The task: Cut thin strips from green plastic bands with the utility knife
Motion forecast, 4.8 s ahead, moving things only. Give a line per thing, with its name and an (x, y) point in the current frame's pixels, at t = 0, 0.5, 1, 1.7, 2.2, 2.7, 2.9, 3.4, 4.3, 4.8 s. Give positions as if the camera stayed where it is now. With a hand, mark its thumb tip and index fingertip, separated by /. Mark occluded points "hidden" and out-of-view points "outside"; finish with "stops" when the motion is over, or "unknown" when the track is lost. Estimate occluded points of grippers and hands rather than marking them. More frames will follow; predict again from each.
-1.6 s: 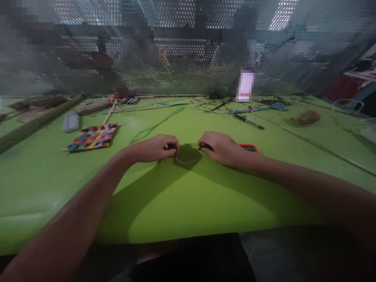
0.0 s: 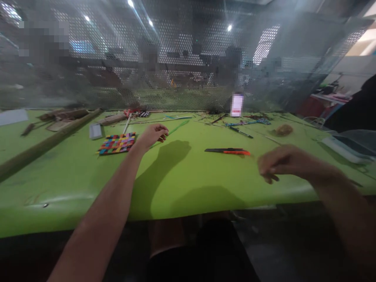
orange and black utility knife: (228, 151) (228, 151) (229, 150) (215, 144) (217, 143) (215, 148) (214, 150) hidden hidden (214, 153)
left hand: (170, 133)/(167, 132) (180, 141)/(176, 140) (186, 143)/(185, 146) (200, 153)/(197, 157) (201, 160)/(196, 163) (205, 151)/(202, 154) (207, 154)/(202, 155) (205, 153)/(203, 153) (192, 154)/(192, 152) (192, 153)/(192, 153)
right hand: (269, 165)/(259, 171) (256, 137)/(253, 132) (220, 149)/(215, 147) (206, 145)/(203, 146) (208, 142)/(207, 144) (207, 147)/(202, 141) (205, 151)/(200, 139) (203, 151)/(201, 151) (197, 156)/(199, 157) (199, 154)/(201, 157)

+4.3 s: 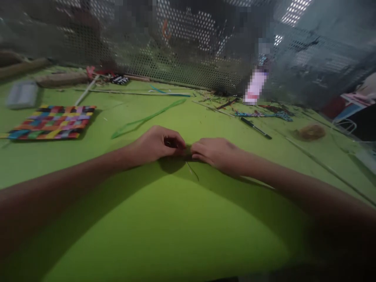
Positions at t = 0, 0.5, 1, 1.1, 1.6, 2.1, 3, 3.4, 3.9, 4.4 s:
orange and black utility knife: hidden (218, 156) (220, 161) (220, 160) (220, 160) (220, 159) (226, 151) stops
thin green plastic strip: (189, 164) (189, 163) (187, 163) (187, 162) (187, 162) (179, 143) hidden hidden hidden hidden
left hand: (184, 154)/(185, 150) (185, 153)/(184, 151) (185, 153)/(183, 150) (185, 153)/(183, 150) (186, 152)/(184, 149) (186, 150)/(182, 147) (185, 141)/(182, 145) (186, 148)/(190, 149) outside outside
right hand: (191, 156)/(194, 156) (194, 155)/(197, 158) (196, 157)/(196, 159) (196, 157)/(196, 159) (195, 156)/(195, 158) (192, 158)/(194, 157) (197, 159)/(198, 156) (211, 169)/(206, 172) unknown

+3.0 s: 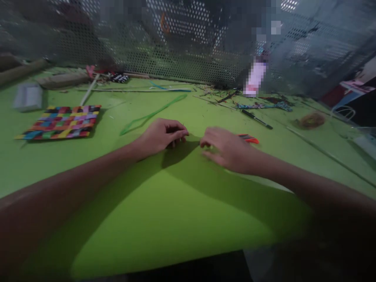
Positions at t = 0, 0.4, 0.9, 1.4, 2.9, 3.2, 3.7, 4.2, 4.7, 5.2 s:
left hand: (190, 135)/(188, 138) (192, 141)/(195, 142) outside (277, 263)/(286, 275) (123, 280)/(125, 268) outside/(139, 270) outside (210, 233)/(207, 256) (156, 258)/(163, 272) (147, 268)/(157, 276)
right hand: (203, 151)/(203, 149) (217, 160)/(211, 163) unknown

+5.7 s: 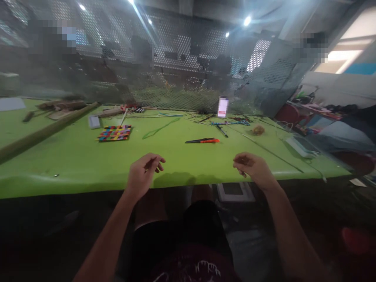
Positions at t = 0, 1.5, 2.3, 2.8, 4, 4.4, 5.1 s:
left hand: (160, 158)/(163, 162) (182, 156)/(186, 156) (184, 158)/(184, 159) (183, 159)/(182, 159) (187, 164)/(185, 151) (187, 163)/(185, 163) (181, 164)/(182, 166)
right hand: (232, 165)/(235, 162) (182, 161)/(184, 162) (186, 158)/(188, 157) (183, 160)/(186, 160) (183, 159)/(185, 159) (184, 163)/(184, 163) (181, 161)/(184, 160)

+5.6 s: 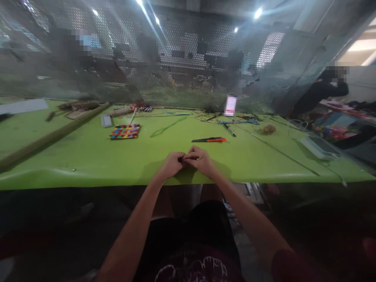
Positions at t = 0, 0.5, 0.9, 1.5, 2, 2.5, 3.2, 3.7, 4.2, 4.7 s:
thin yellow-green plastic strip: hidden (189, 157) (188, 157) (180, 154) hidden hidden (183, 155) (184, 155) (190, 154) (190, 154)
left hand: (187, 164)/(185, 165) (185, 161)/(190, 157) (184, 159)/(188, 157) (177, 153)/(180, 148) (175, 142)/(180, 146) (182, 151)/(180, 148) (185, 156)/(181, 150) (189, 158)/(185, 153) (187, 154)/(185, 154) (188, 155)/(186, 156)
right hand: (183, 159)/(182, 160) (186, 156)/(183, 157) (185, 156)/(182, 157) (178, 154)/(174, 155) (173, 160)/(173, 159) (181, 156)/(179, 157) (188, 156)/(184, 156) (186, 155)/(185, 153) (194, 149)/(195, 149) (194, 151)/(194, 152)

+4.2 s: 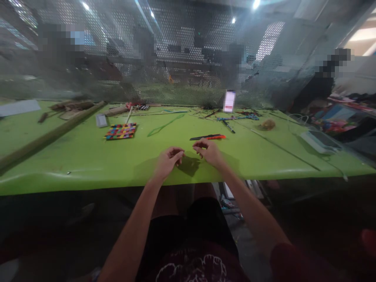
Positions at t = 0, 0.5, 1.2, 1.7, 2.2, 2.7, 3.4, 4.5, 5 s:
thin yellow-green plastic strip: (189, 152) (189, 152) (193, 156) (192, 159) (190, 161) (188, 165) (188, 168) hidden (177, 156)
left hand: (185, 153)/(184, 152) (187, 153)/(185, 155) (187, 154)/(182, 161) (172, 145)/(172, 151) (171, 151)/(166, 164) (187, 163)/(174, 176) (187, 163)/(172, 172) (176, 157)/(171, 168) (176, 155)/(173, 162)
right hand: (192, 147)/(193, 147) (192, 149)/(192, 150) (202, 143)/(206, 147) (186, 156)/(201, 165) (203, 150)/(196, 161) (190, 151)/(199, 171) (194, 152)/(201, 169) (251, 197)/(253, 207) unknown

